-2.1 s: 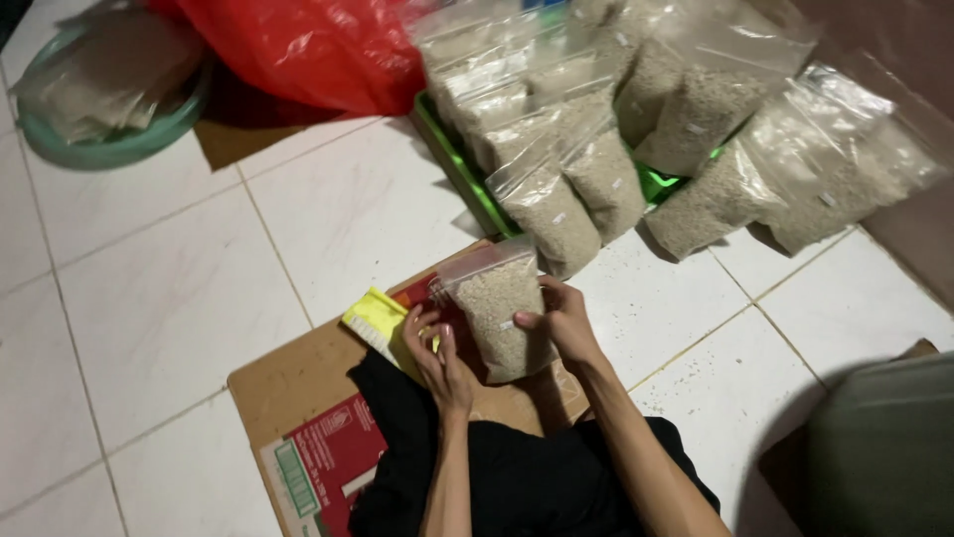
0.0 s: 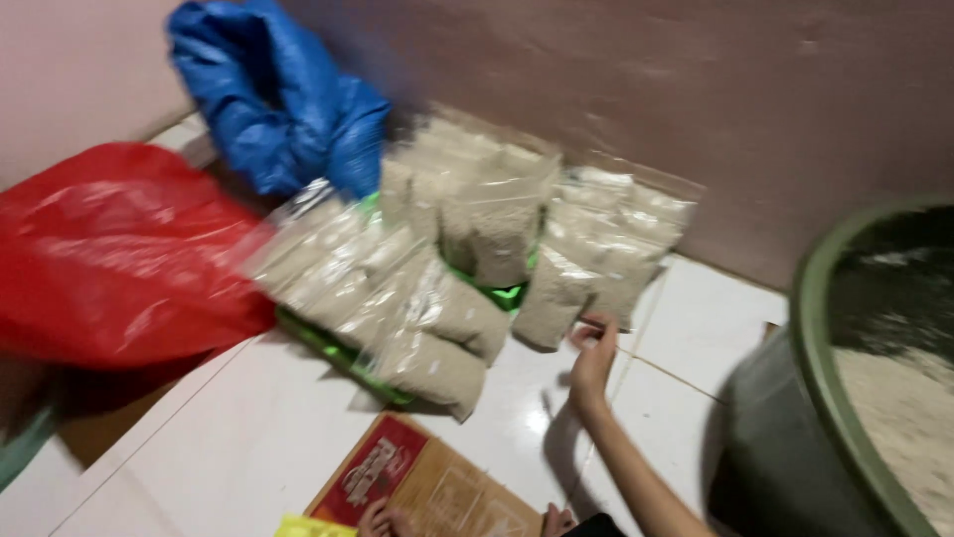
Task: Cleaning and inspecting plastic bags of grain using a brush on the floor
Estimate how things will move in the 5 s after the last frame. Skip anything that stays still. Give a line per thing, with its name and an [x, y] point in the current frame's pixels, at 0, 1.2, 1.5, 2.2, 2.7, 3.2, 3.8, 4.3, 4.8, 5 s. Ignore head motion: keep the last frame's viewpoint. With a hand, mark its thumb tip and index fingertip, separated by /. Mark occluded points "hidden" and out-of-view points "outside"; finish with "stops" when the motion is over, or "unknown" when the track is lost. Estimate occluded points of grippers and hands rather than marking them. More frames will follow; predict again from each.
yellow sheet of sticker labels: [313, 528] outside outside outside stops
black cloth: outside outside outside [393, 490] outside [316, 536] [383, 475] [366, 499] [342, 532] [355, 511]
left hand: [389, 505]/[391, 487] outside outside outside outside outside outside outside outside outside
right hand: [586, 331]/[583, 317] [365, 526]/[357, 511] outside [405, 513]/[397, 478] outside/[327, 531] outside/[309, 496] [403, 484]/[385, 469] unknown

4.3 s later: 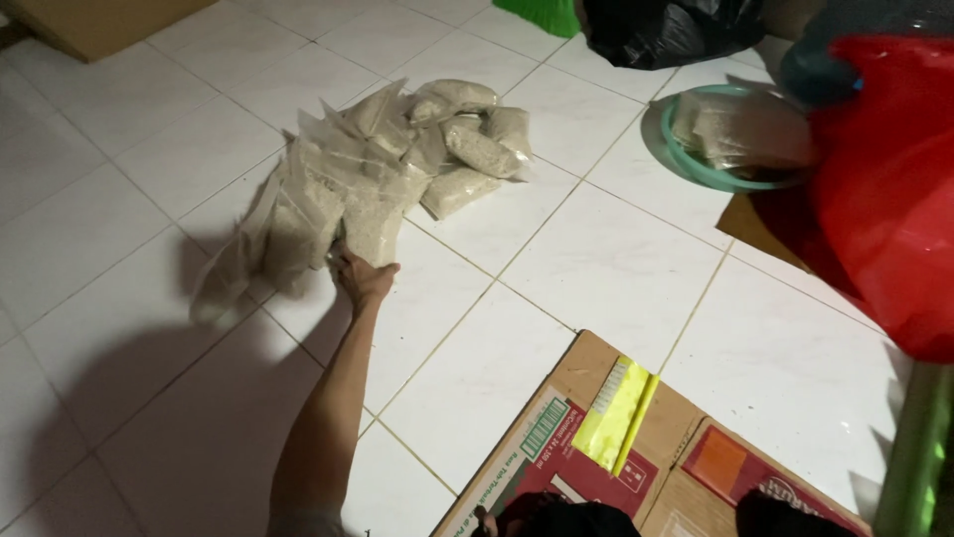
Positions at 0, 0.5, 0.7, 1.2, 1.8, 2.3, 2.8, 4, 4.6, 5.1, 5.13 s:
small zip bag of grain: [370, 228] [465, 271] [666, 355] outside outside outside stops
black cloth: outside outside outside outside outside outside outside outside outside [769, 471] [754, 464]
left hand: [400, 261]/[344, 240] [476, 315]/[427, 288] [622, 403]/[575, 340] outside [788, 530]/[776, 534] [793, 506]/[798, 509] [811, 508]/[807, 498] [817, 505]/[820, 487] outside/[854, 518] [792, 502]/[714, 442] [778, 483]/[696, 431]

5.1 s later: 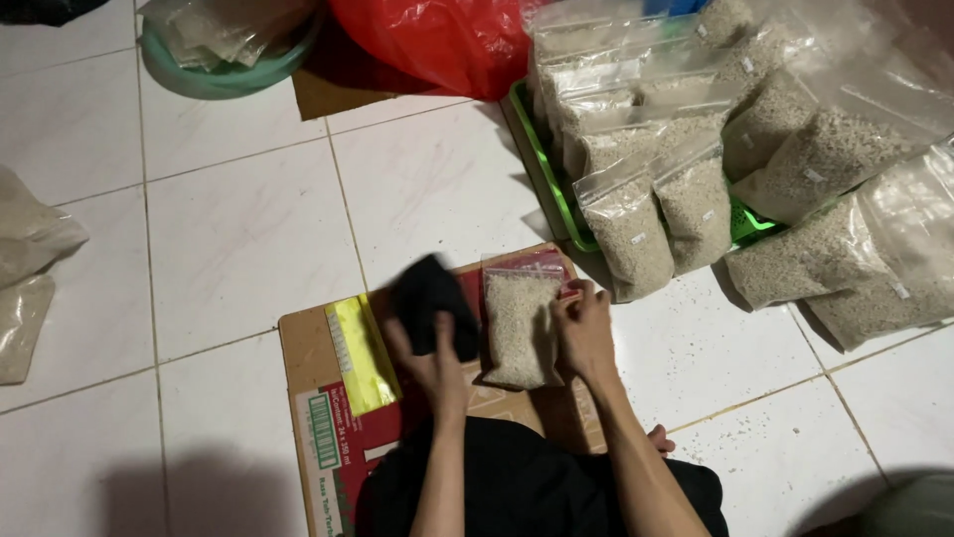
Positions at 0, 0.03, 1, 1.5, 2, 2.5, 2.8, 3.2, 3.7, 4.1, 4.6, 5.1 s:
small zip bag of grain: [523, 324] [523, 324] [566, 300] [625, 297] [580, 304] [577, 305] [597, 302] [590, 298] [540, 309] [523, 334] [512, 330] [524, 319]
black cloth: [432, 304] [423, 309] [441, 308] [500, 311] [478, 298] [540, 268] [559, 310] [511, 355] [445, 338] [445, 338] [451, 338] [525, 335]
left hand: [453, 312]/[396, 319] [438, 309]/[380, 324] [456, 318]/[393, 293] [536, 329]/[516, 291] [491, 304]/[474, 280] [563, 300]/[563, 262] [574, 346]/[579, 311] [491, 352]/[506, 318] [425, 340]/[427, 313] [425, 340]/[426, 314] [438, 340]/[437, 312] [561, 403]/[558, 358]
right hand: [542, 301]/[562, 282] [538, 306]/[561, 285] [540, 319]/[576, 266] [595, 310]/[655, 274] [585, 312]/[602, 267] [579, 320]/[591, 266] [591, 315]/[621, 265] [577, 314]/[621, 262] [556, 318]/[556, 277] [519, 332]/[532, 293] [523, 335]/[539, 307] [581, 315]/[574, 307]

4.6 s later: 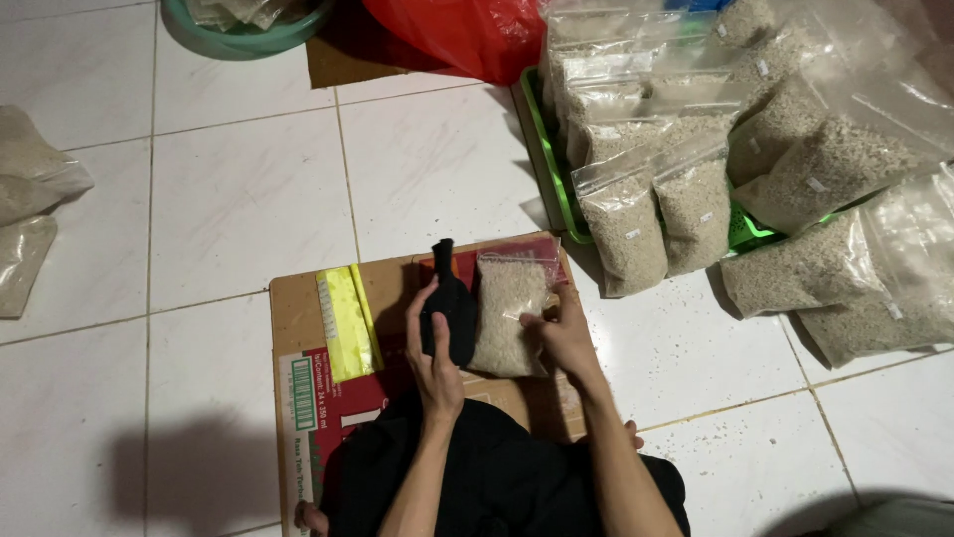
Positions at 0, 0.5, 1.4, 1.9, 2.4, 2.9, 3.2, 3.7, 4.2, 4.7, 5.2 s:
small zip bag of grain: [511, 312] [524, 302] [524, 302] [524, 302] [524, 302] [551, 309] [551, 320] [523, 309] stops
black cloth: [449, 310] [525, 315] [540, 306] [535, 304] [548, 287] [536, 340] [521, 320] [512, 290] [545, 295] [579, 324] [478, 297]
left hand: [436, 311]/[437, 284] [553, 387]/[555, 343] [569, 365]/[572, 319] [571, 347]/[563, 310] [572, 328]/[573, 293] [537, 404]/[551, 361] [530, 357]/[529, 304] [535, 311]/[527, 275] [565, 346]/[568, 283] [571, 363]/[588, 327] [506, 306]/[492, 272]
right hand: [521, 317]/[541, 292] [582, 302]/[576, 293] [602, 298]/[601, 291] [608, 300]/[606, 292] [614, 301]/[611, 293] [623, 303]/[619, 294] [598, 305]/[600, 297] [567, 288]/[578, 262] [598, 280]/[597, 271] [614, 283]/[611, 278] [625, 287]/[623, 277]

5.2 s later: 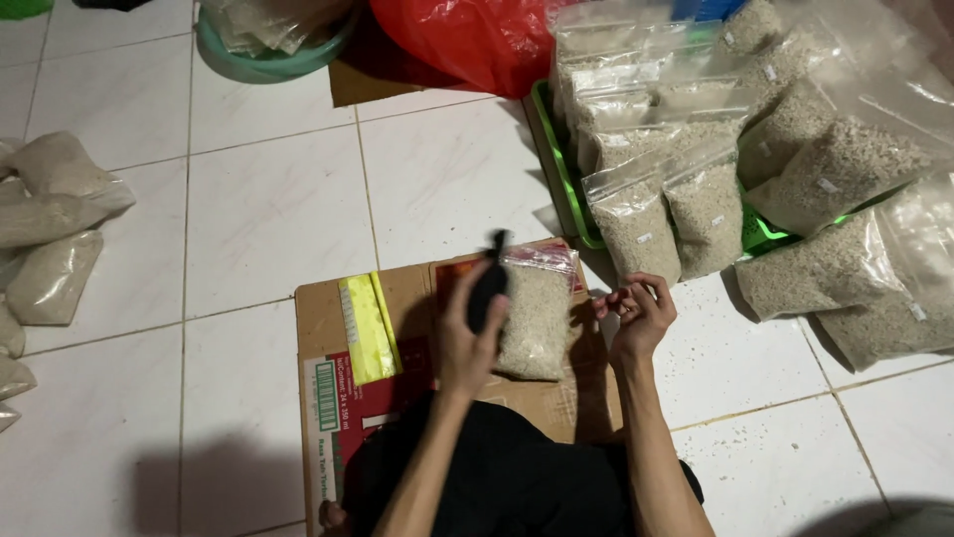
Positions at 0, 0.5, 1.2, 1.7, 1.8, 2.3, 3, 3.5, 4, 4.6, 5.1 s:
yellow sheet of sticker labels: [370, 328] [368, 325] [515, 286] [542, 302] [544, 303] [546, 307] [541, 313] stops
black cloth: [487, 289] [453, 300] stops
left hand: [515, 302]/[502, 270] [375, 345]/[324, 320] [507, 315]/[477, 295] [521, 325]/[502, 313] [518, 322]/[503, 316] [512, 318]/[509, 321] [515, 318]/[506, 315] [516, 319]/[506, 314] [513, 319]/[503, 315] [508, 318]/[506, 320] [503, 315]/[500, 313]
right hand: [633, 284]/[631, 275] [609, 292]/[609, 281] [533, 310]/[533, 272] [527, 328]/[534, 302] [528, 326]/[534, 303] [527, 322]/[535, 297] [520, 321]/[528, 318] [519, 324]/[529, 325] [521, 322]/[529, 323] [517, 315]/[520, 303] [523, 326]/[534, 305]

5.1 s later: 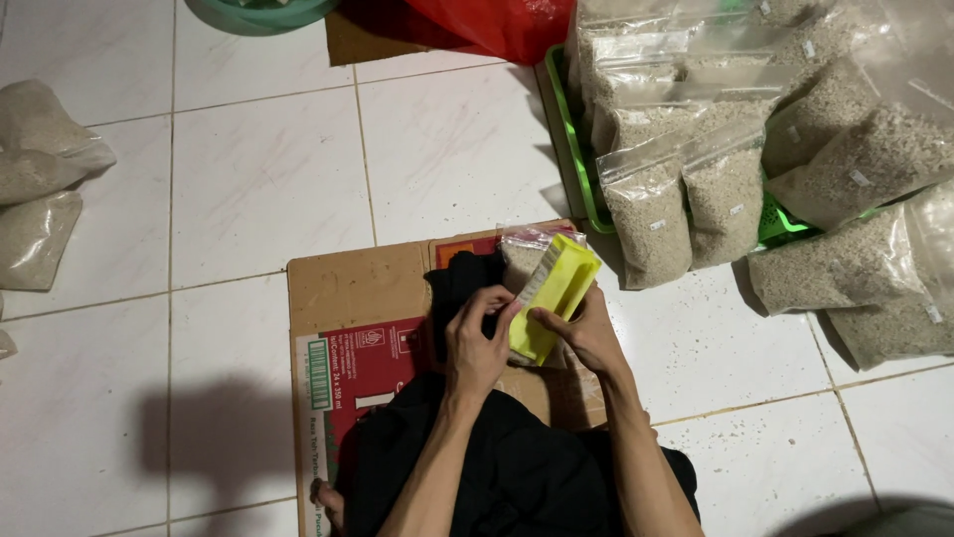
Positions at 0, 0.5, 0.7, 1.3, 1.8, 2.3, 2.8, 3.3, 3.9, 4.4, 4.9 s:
small zip bag of grain: [531, 291] [531, 291] [531, 291] [531, 291] [531, 291] [531, 291] [531, 291] [531, 291] [531, 291] [566, 291] [594, 298]
yellow sheet of sticker labels: [552, 297] [558, 296] [556, 297] [550, 283] [524, 263] [438, 274] [421, 305] stops
left hand: [516, 304]/[513, 302] [524, 311]/[526, 308] [524, 311]/[525, 309] [526, 311]/[511, 293] [503, 312]/[505, 301] [450, 295]/[425, 282] [522, 291]/[510, 277] [534, 292]/[516, 279] [524, 293]/[515, 279] [529, 287]/[512, 262] [531, 284]/[509, 257]
right hand: [535, 316]/[548, 294] [535, 309]/[543, 307] [534, 312]/[542, 311] [535, 302]/[549, 276] [517, 295]/[519, 296] [544, 293]/[546, 293] [543, 299]/[548, 298] [547, 300]/[552, 302] [556, 301]/[579, 289] [562, 295]/[590, 287] [551, 310]/[597, 272]

